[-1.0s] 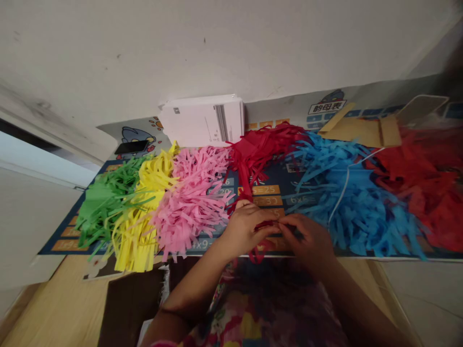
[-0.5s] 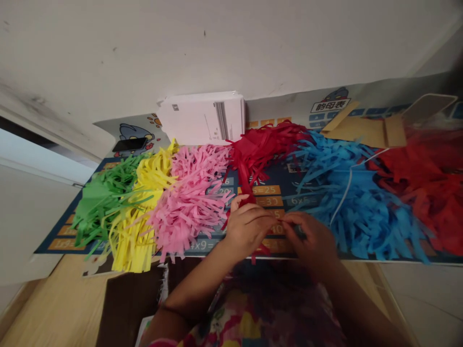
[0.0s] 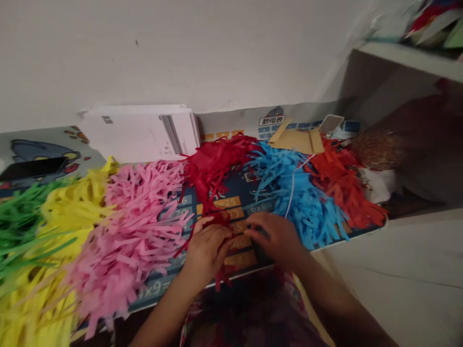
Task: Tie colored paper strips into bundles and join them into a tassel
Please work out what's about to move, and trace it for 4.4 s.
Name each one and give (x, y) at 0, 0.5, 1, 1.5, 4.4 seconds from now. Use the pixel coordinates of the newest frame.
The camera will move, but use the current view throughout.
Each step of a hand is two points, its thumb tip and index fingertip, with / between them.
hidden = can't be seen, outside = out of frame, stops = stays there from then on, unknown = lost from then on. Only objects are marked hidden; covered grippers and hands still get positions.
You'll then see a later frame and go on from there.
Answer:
red paper strip bundle: (219, 236) (216, 251) (205, 267) (205, 270) hidden
white string: (293, 179) (293, 185) (210, 243) hidden hidden
left hand: (232, 237)/(233, 239) (214, 234)/(222, 231) (208, 240)/(207, 236) (212, 244)/(210, 241) (134, 227)/(132, 226)
right hand: (251, 223)/(248, 220) (315, 152)/(317, 155) (213, 244)/(219, 251) (213, 242)/(218, 241) (198, 216)/(194, 215)

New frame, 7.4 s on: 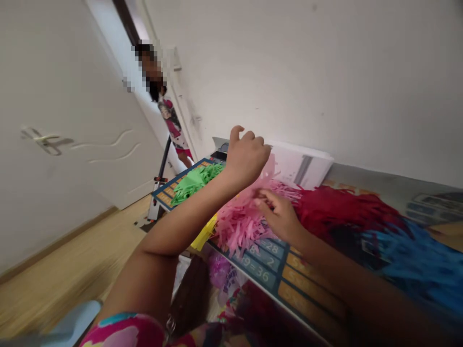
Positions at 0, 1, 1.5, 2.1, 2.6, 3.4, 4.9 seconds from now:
pink fringed paper sheet: (268, 172) (324, 270) (321, 265) (314, 261) (323, 280) (322, 283) (322, 274)
left hand: (262, 148)/(261, 158) (318, 288)/(326, 287) (298, 266)/(301, 271) (307, 259)/(300, 251) (307, 275)/(307, 280) (306, 268)/(300, 269) (301, 266)/(304, 269)
right hand: (253, 200)/(248, 196) outside (346, 289)/(335, 289) (337, 264)/(332, 269) (346, 307)/(335, 302) (340, 280)/(345, 300) (340, 287)/(335, 290)

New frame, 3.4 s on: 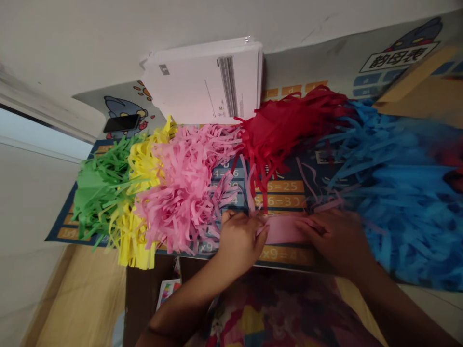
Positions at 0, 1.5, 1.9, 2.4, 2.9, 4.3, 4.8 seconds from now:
left hand: (266, 225)/(262, 227) (260, 229)/(264, 228) (259, 230)/(263, 228) (262, 237)/(268, 232) (260, 222)/(258, 225) (258, 224)/(257, 225) (258, 219)/(253, 223)
right hand: (299, 219)/(306, 228) (300, 224)/(297, 226) (303, 227)/(301, 226) (306, 237)/(298, 238) (300, 218)/(308, 228) (302, 221)/(301, 223) (302, 218)/(305, 223)

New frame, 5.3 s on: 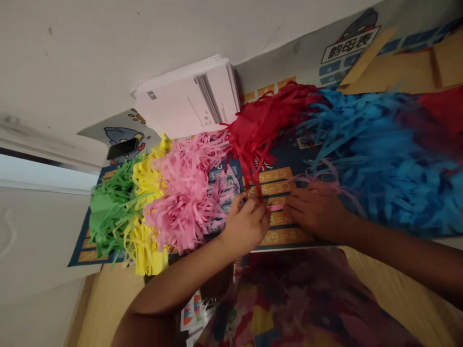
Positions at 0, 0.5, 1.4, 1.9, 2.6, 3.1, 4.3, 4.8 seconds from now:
pink fringed paper sheet: (276, 207) (274, 206) (273, 204) (280, 242) (279, 273) (259, 261) (270, 251) (274, 253)
left hand: (270, 216)/(270, 211) (263, 212)/(264, 211) (269, 213)/(269, 212) (266, 247)/(276, 246) (280, 246)/(290, 243) (261, 219)/(260, 224) (274, 221)/(279, 221) (279, 226)/(285, 221)

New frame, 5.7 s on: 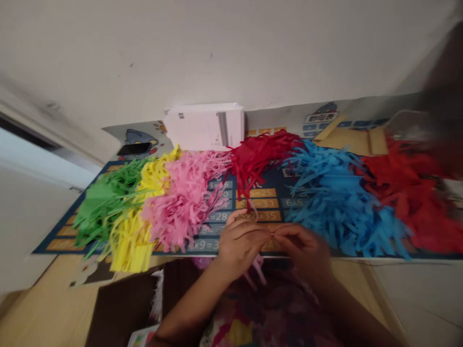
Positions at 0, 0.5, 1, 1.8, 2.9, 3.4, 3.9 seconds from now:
white string: hidden hidden hidden hidden (334, 271) (326, 258) (317, 244)
pink fringed paper sheet: (257, 260) (279, 246) (273, 249) (274, 251) (281, 295) (278, 288) (274, 282)
left hand: (264, 237)/(272, 238) (273, 229)/(277, 228) (272, 231)/(278, 232) (278, 242)/(281, 242) (326, 292)/(319, 297) (293, 289)/(288, 301) (285, 247)/(277, 244)
right hand: (272, 234)/(271, 237) (285, 227)/(282, 230) (281, 229)/(277, 230) (283, 239)/(279, 242) (317, 278)/(314, 280) unknown

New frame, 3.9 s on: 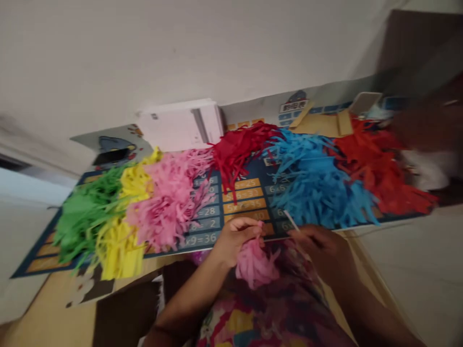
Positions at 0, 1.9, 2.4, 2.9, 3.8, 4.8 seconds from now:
yellow fringed paper sheet: hidden hidden hidden hidden (120, 208) (95, 155)
left hand: (263, 229)/(259, 228) (210, 263)/(219, 260) (147, 203)/(145, 204) (121, 205)/(121, 212) (111, 208)/(107, 204) (54, 158)/(66, 145)

